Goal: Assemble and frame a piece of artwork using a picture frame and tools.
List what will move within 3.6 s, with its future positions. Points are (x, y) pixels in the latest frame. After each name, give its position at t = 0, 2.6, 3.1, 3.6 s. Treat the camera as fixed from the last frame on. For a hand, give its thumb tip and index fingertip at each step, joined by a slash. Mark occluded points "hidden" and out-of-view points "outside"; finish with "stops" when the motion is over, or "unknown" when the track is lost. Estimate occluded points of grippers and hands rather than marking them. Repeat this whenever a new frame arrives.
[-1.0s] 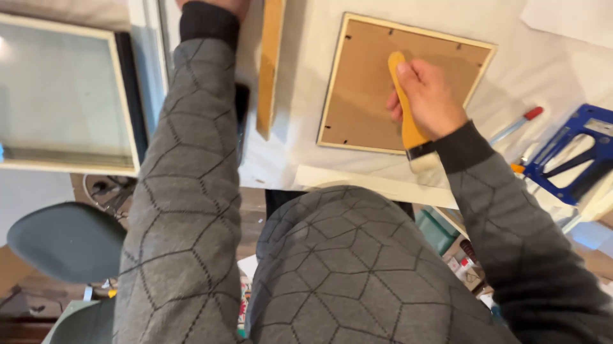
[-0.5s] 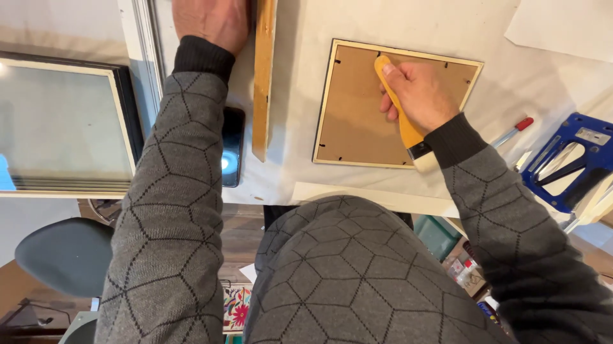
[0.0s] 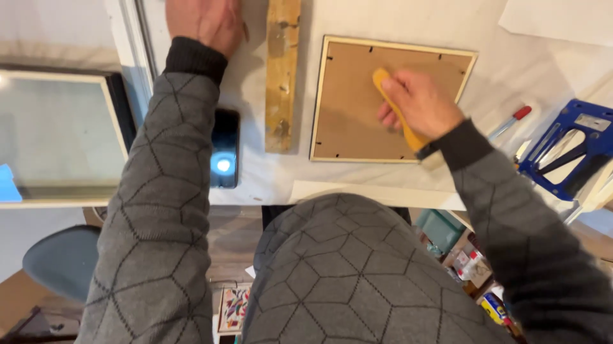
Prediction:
wooden-handled flat paintbrush: (404, 119) (454, 118) (443, 161) (442, 158)
right hand: (385, 77)/(387, 97) (456, 109)/(453, 119) (443, 160)/(441, 164) (441, 158)/(444, 163)

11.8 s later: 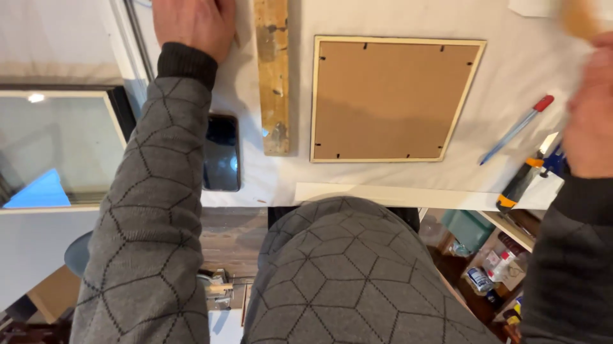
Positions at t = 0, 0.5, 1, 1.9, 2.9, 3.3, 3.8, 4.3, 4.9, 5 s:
wooden-handled flat paintbrush: (580, 19) (451, 75) (462, 194) (545, 93) (545, 93) (545, 93) (578, 104) outside stops
worn wooden block: (274, 67) (274, 67) (274, 67) (268, 19) (238, 48) stops
blue pen with red cap: (516, 130) (516, 130) (516, 130) (550, 141) outside outside stops
right hand: (581, 59)/(563, 58) (430, 84)/(416, 67) (487, 175)/(466, 169) (526, 145)/(563, 127) outside (479, 118)/(492, 99) (532, 121)/(566, 100) (474, 119)/(485, 106) (463, 123)/(462, 112) (463, 124)/(461, 113)

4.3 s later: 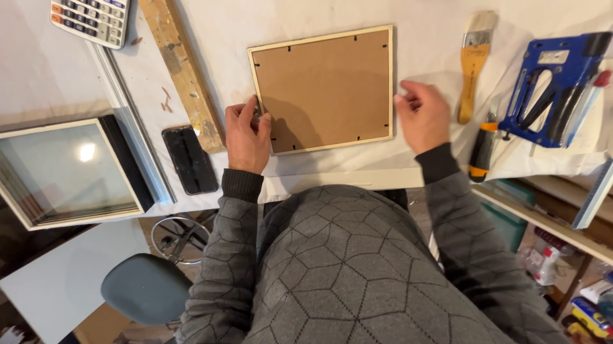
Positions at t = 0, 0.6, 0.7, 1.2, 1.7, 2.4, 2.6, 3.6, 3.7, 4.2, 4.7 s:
black picture frame with photo and brown backing: (326, 91) (331, 102) (331, 106) (346, 105) (329, 83) (332, 89) (336, 90) (345, 119) (340, 128) (345, 115) (329, 112)
left hand: (268, 117)/(255, 98) (260, 118)/(258, 107) (260, 118)/(260, 108) (246, 132)/(244, 109) (253, 126)/(246, 103) (248, 137)/(245, 113) (240, 143)/(233, 117) (242, 165)/(234, 129) (251, 155)/(252, 135) (243, 136)/(245, 115) (262, 138)/(260, 120)
right hand: (402, 98)/(408, 86) (397, 105)/(397, 96) (397, 105)/(396, 97) (455, 81)/(439, 80) (415, 83)/(413, 66) (431, 88)/(428, 67) (449, 89)/(446, 66) (462, 111)/(448, 96) (436, 118)/(424, 114) (448, 105)/(439, 94) (395, 116)/(399, 96)

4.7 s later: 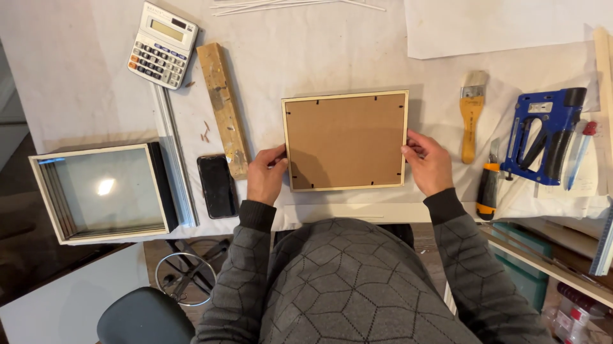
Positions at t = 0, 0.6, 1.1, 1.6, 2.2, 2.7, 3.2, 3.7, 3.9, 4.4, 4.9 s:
black picture frame with photo and brown backing: (346, 141) (346, 141) (346, 143) (346, 143) (348, 142) (350, 141) (364, 132) (364, 155) (373, 159) outside outside
left hand: (285, 160)/(284, 145) (286, 157)/(284, 144) (252, 141)/(214, 120) (207, 133)/(197, 122) (294, 163)/(283, 148) (283, 154)/(291, 146) (285, 153)/(277, 137) (288, 143)/(292, 128) (298, 137)/(304, 125) (347, 72)/(338, 53) (376, 56)/(363, 32)
right hand: (405, 148)/(409, 131) (401, 149)/(406, 131) (396, 152)/(403, 133) (411, 161)/(417, 147) (405, 159)/(410, 145) (415, 145)/(412, 136) (449, 128)/(446, 122) (443, 166)/(431, 148) (444, 178)/(429, 166) outside outside

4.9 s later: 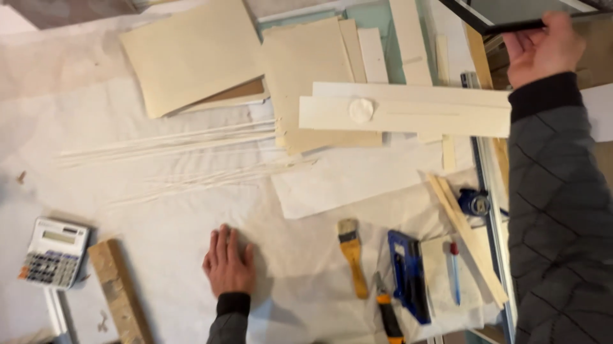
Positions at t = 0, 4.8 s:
left hand: (249, 246)/(232, 230) (172, 320)/(195, 275)
right hand: (552, 15)/(537, 11) (330, 190)/(326, 180)

